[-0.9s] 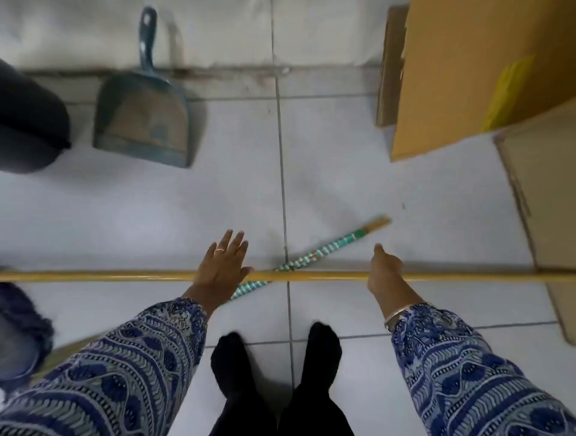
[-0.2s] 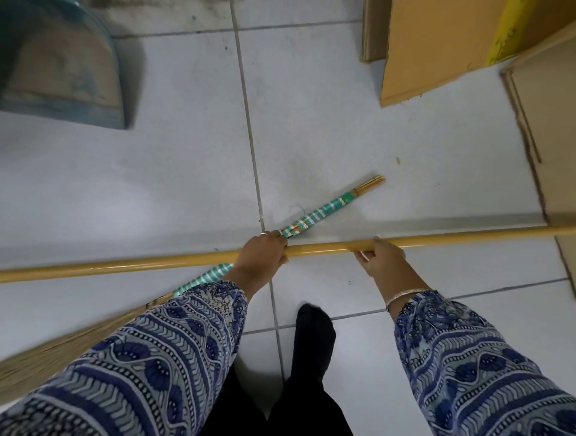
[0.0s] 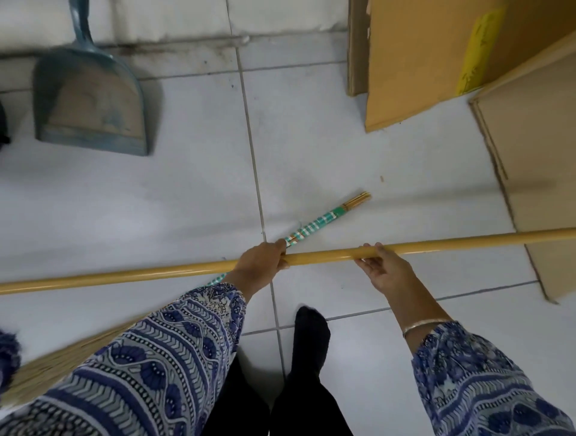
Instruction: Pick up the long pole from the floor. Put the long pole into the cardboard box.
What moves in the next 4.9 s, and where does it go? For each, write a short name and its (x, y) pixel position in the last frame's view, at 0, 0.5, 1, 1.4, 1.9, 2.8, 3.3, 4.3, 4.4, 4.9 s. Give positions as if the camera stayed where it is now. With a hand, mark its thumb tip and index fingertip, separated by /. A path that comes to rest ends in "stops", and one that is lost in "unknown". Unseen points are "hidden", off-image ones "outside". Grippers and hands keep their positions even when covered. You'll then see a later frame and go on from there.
left hand: (287, 259)/(283, 252) (165, 109)/(154, 139) unknown

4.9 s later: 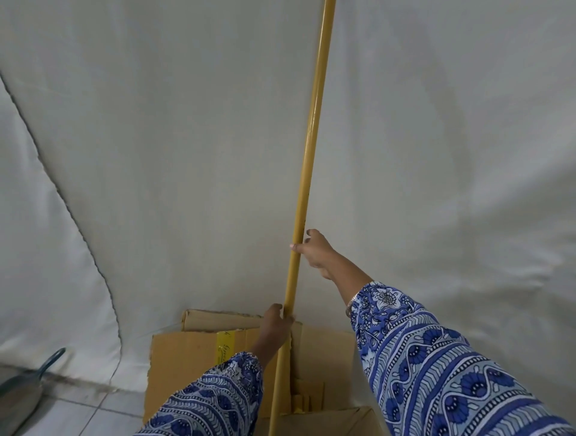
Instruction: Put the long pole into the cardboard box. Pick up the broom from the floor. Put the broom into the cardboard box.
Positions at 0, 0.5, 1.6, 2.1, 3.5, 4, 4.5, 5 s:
long yellow pole with blue mop head: (294, 261) (299, 252) (286, 309) stops
left hand: (292, 313)/(282, 306) (198, 310)/(191, 306) outside outside (58, 392)/(58, 380) outside outside outside
right hand: (291, 245)/(307, 233) (266, 259)/(276, 250) outside outside (77, 283)/(84, 281) (349, 356)/(355, 350) (383, 392)/(385, 383) (384, 375)/(384, 367)

